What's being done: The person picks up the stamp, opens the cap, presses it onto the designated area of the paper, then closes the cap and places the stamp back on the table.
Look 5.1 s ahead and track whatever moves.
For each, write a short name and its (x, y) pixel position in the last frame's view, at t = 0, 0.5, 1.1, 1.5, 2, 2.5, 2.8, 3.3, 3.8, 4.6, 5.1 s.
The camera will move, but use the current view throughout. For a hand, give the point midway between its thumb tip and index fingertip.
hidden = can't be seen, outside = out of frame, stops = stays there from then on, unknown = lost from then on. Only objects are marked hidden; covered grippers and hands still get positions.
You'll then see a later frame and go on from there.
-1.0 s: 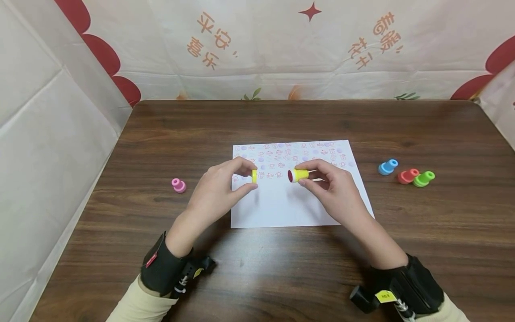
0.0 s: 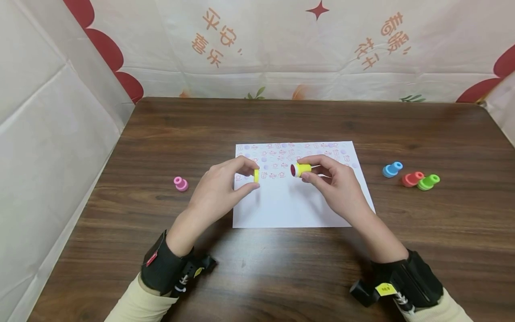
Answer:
yellow stamp: (301, 170) (300, 166) (294, 166) (293, 167) (293, 168) (291, 168) (291, 168) (291, 168) (291, 169) (294, 162) (303, 155)
right hand: (308, 170) (307, 165) (302, 168) (301, 168) (300, 169) (301, 170) (301, 170) (302, 170) (302, 170) (300, 165) (309, 155)

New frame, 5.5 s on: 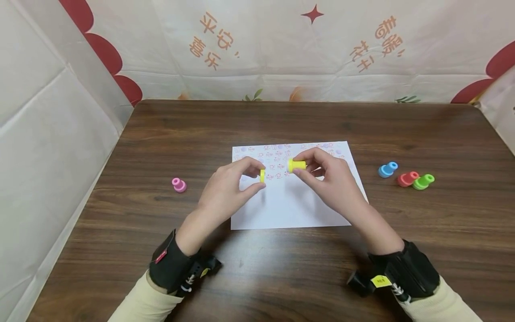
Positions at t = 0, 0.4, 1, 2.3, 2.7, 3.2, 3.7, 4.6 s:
yellow stamp: (297, 165) (293, 170) (285, 175) (282, 177) (282, 178) (282, 178) (274, 172) (246, 152)
yellow stamp cap: (262, 176) (267, 176) (269, 176) (271, 178) (272, 179) (272, 178) (262, 172) (236, 156)
left hand: (272, 178) (277, 177) (279, 177) (282, 179) (283, 180) (285, 180) (276, 173) (250, 157)
right hand: (303, 166) (299, 172) (291, 176) (287, 177) (287, 178) (288, 177) (297, 173) (323, 168)

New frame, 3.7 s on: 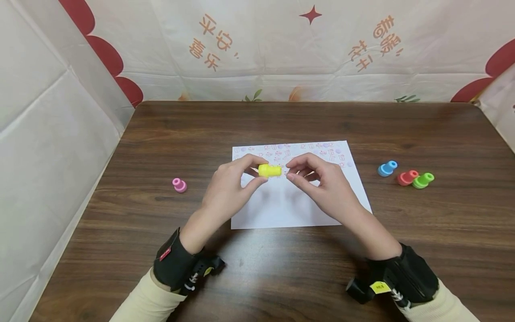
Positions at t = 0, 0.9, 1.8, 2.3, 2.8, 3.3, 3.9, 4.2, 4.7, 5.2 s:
yellow stamp: (273, 171) (245, 152) (202, 139) (178, 142) (171, 152) (163, 160) (163, 169) (165, 173) (166, 179) (166, 182)
yellow stamp cap: (262, 171) (235, 155) (198, 145) (183, 147) (174, 158) (170, 163) (169, 173) (170, 176) (171, 182) (171, 186)
left hand: (275, 172) (249, 157) (211, 144) (189, 146) (181, 154) (176, 161) (174, 172) (175, 174) (178, 181) (179, 184)
right hand: (296, 172) (321, 167) (351, 163) (371, 165) (382, 168) (387, 170) (390, 172) stops

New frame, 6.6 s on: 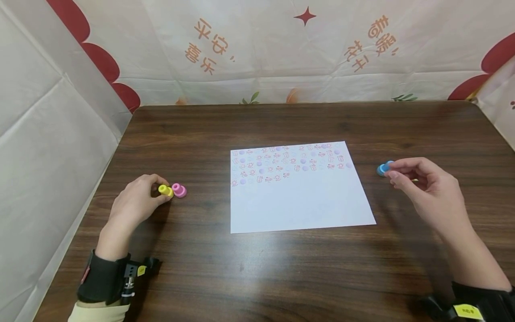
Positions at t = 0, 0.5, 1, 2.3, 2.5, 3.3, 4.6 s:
left hand: (177, 192) (175, 190) (175, 186) (190, 179) (191, 178) (196, 179) (199, 180)
right hand: (399, 170) (405, 168) (412, 166) (445, 164) (445, 166) (432, 172) (432, 179)

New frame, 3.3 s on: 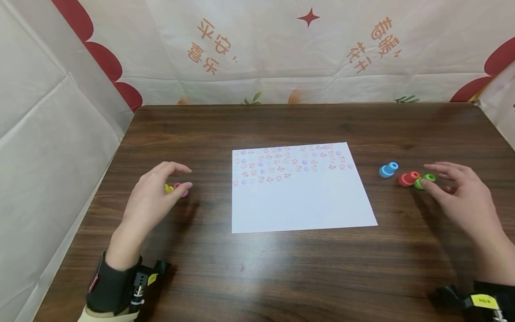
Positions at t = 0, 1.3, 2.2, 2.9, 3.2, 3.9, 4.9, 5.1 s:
green stamp: (426, 180) (425, 184) (439, 173) (429, 162) (417, 156) (381, 150) (337, 168) (325, 173)
green stamp cap: (418, 185) (417, 187) (428, 175) (417, 162) (403, 157) (367, 150) (325, 168) (314, 173)
left hand: (199, 179) (201, 180) (205, 177) (215, 175) (220, 174) (234, 170) (264, 182) (272, 183)
right hand: (433, 174) (434, 182) (451, 172) (443, 160) (425, 156) (389, 151) (345, 170) (334, 174)

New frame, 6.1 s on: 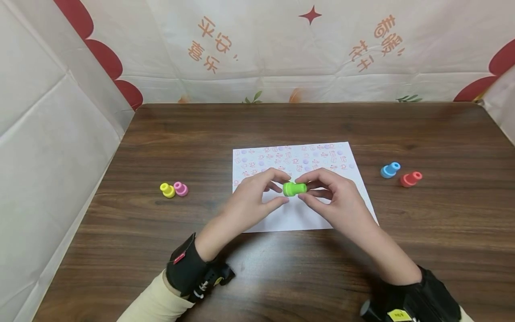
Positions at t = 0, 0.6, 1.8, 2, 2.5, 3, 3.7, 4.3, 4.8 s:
green stamp: (298, 189) (295, 191) (314, 176) (313, 175) (310, 169) (304, 169) (299, 172) stops
green stamp cap: (286, 190) (285, 191) (256, 182) (255, 182) (256, 181) stops
left hand: (297, 191) (298, 192) (266, 183) (266, 183) (267, 183) stops
right hand: (307, 191) (304, 192) (324, 176) (323, 174) (319, 170) (311, 168) (306, 170) stops

